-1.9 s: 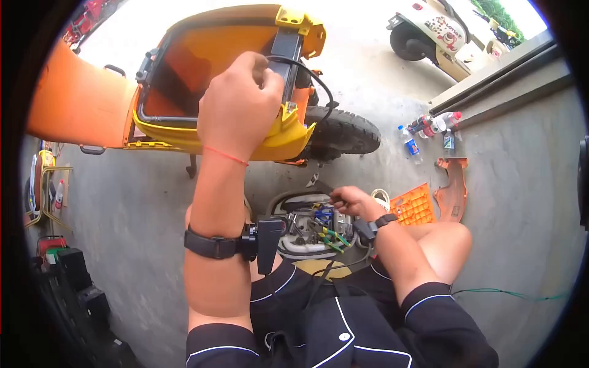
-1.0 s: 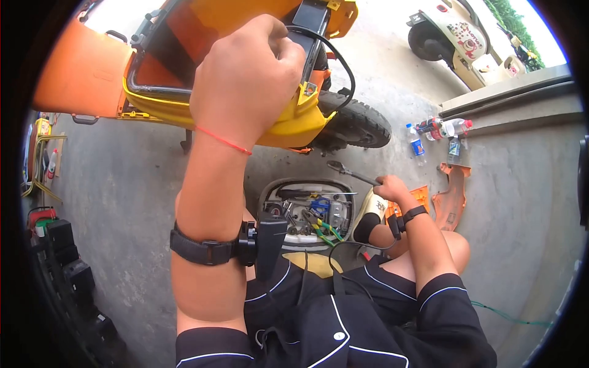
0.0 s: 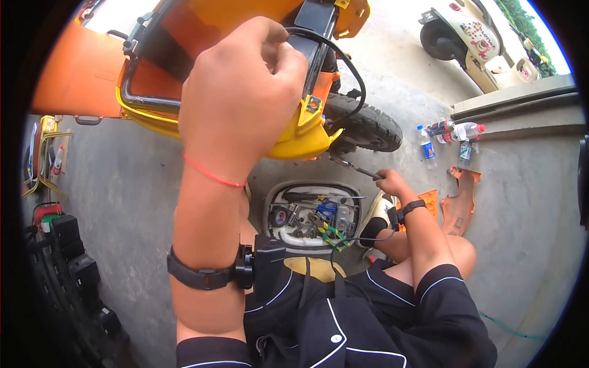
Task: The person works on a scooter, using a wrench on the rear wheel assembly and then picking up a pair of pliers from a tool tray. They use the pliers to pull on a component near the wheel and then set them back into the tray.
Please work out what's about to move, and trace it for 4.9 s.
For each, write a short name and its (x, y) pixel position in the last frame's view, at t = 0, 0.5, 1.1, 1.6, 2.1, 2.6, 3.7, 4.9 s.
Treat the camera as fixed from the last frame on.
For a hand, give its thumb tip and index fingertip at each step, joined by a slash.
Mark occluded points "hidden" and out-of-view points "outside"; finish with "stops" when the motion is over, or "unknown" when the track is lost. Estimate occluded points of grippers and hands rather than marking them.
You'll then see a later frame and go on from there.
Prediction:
adjustable wrench with dark handle: (368, 174) (359, 168) (361, 168) (372, 167) (367, 170) (372, 167) (349, 174) (303, 183)
left hand: (284, 48)/(274, 40) (284, 45)/(277, 37) (291, 44)/(283, 38) (284, 42)/(270, 52) (287, 50)/(273, 43) (281, 50)/(268, 44) (280, 51)/(267, 46) (286, 47)/(272, 42)
right hand: (379, 182)/(375, 179) (367, 172)/(365, 171) (364, 176)/(363, 172) (380, 173)/(382, 172) (370, 177)/(380, 178) (371, 171)/(383, 171) (356, 193)/(359, 187) (291, 189)/(303, 185)

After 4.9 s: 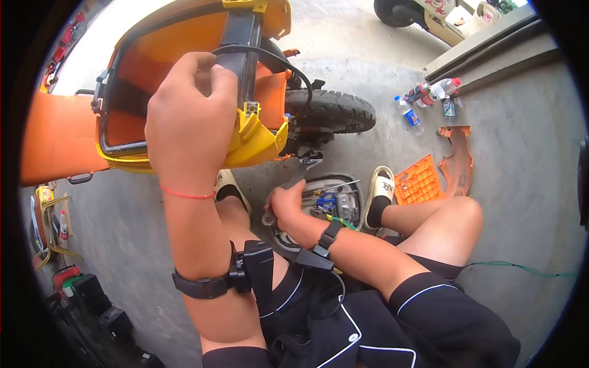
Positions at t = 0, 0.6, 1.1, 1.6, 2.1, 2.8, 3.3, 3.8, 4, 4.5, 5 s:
adjustable wrench with dark handle: (293, 182) (290, 186) (290, 187) (289, 186) (285, 187) (287, 190) (368, 185) (357, 159) (353, 157) (344, 154) (338, 155)
right hand: (282, 192)/(294, 185) (273, 199)/(299, 188) (277, 192)/(274, 197) (277, 186)/(273, 197) (271, 190)/(271, 190) (276, 199)/(273, 199) (370, 195)/(370, 193) (367, 161)/(366, 161) (362, 159)/(360, 158) (348, 157)/(347, 157) (339, 158)/(338, 155)

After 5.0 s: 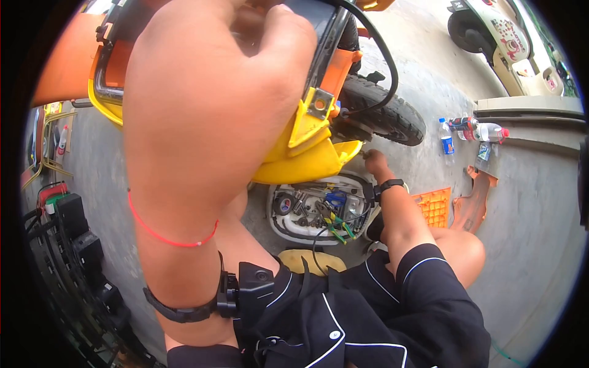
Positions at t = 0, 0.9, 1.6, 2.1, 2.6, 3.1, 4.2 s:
adjustable wrench with dark handle: (364, 155) (383, 160) (386, 162) (386, 169) (385, 163) (375, 181) (298, 169)
left hand: (286, 15)/(279, 5) (272, 14)/(257, 31) (280, 16)/(269, 11) (277, 10)/(264, 10) (271, 22)/(258, 17) (264, 23)/(257, 17) (280, 15)/(269, 8)
right hand: (365, 158)/(364, 154) (384, 163)/(383, 161) (394, 169)/(390, 161) (386, 175)/(386, 166) (386, 168)/(387, 167) (371, 184)/(373, 188) (278, 183)/(282, 179)

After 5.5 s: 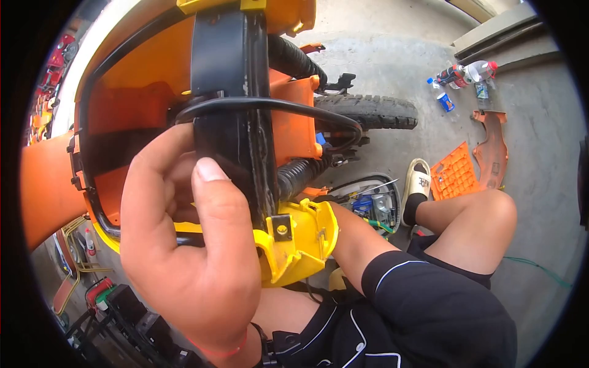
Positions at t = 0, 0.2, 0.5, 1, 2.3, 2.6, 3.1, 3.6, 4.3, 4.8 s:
adjustable wrench with dark handle: (331, 172) (334, 168) (329, 185) (378, 205) (374, 153) (372, 152) (379, 155) (388, 160) (387, 179) (396, 163)
left hand: (199, 165)/(193, 133) (197, 163)/(193, 133) (198, 159)/(196, 134) (200, 170)/(192, 140) (205, 155)/(197, 131) (210, 171)/(204, 144) (179, 237)/(188, 182) (185, 217)/(182, 192) (200, 177)/(191, 143) (201, 173)/(187, 141)
right hand: (279, 181)/(274, 180) (284, 180)/(277, 179) (295, 180)/(286, 178) (372, 208)/(368, 212) (379, 155)/(373, 150) (374, 154)/(368, 150) (383, 158)/(380, 152) (395, 166)/(396, 162) (387, 186)/(388, 181) (400, 168)/(397, 160)

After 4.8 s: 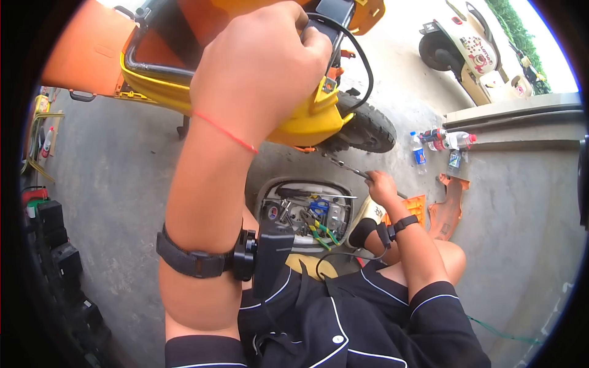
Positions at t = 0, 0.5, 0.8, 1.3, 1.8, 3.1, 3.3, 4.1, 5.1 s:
adjustable wrench with dark handle: (364, 176) (354, 170) (350, 167) (343, 162) (344, 167) (347, 168) (327, 165) (378, 178) (360, 177)
left hand: (319, 33)/(299, 26) (320, 34)/(301, 28) (330, 24)/(310, 23) (331, 33)/(313, 28) (329, 31)/(312, 29) (324, 31)/(304, 27) (320, 31)/(300, 26) (312, 38)/(292, 31) (315, 30)/(304, 26)
right hand: (367, 181)/(366, 174) (355, 174)/(354, 168) (350, 171)/(349, 164) (344, 164)/(341, 158) (348, 171)/(345, 166) (332, 175)/(334, 169) (331, 173)/(330, 169) (378, 182)/(382, 183) (363, 188)/(364, 182)

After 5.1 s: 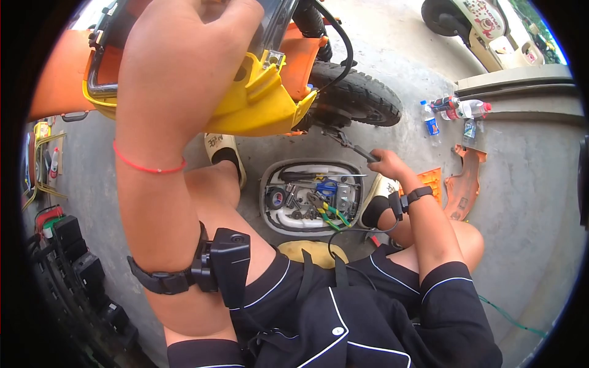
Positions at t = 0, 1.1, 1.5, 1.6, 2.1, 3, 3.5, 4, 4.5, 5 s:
adjustable wrench with dark handle: (366, 155) (397, 175) (409, 201) (410, 204) (420, 211) (423, 220) (390, 186) (368, 154) (362, 148) (346, 139)
left hand: outside (246, 0)/outside (242, 1)/outside (242, 1)/outside (235, 0)/outside (230, 0)/outside (231, 1)/outside outside (238, 1)/outside (232, 2)/outside
right hand: (370, 167)/(371, 159) (399, 184)/(404, 175) (424, 217)/(431, 202) (426, 220)/(433, 203) (439, 225)/(449, 202) (441, 235)/(453, 216) (397, 192)/(398, 185) (371, 161)/(370, 154) (363, 152)/(364, 146) (346, 142)/(349, 140)

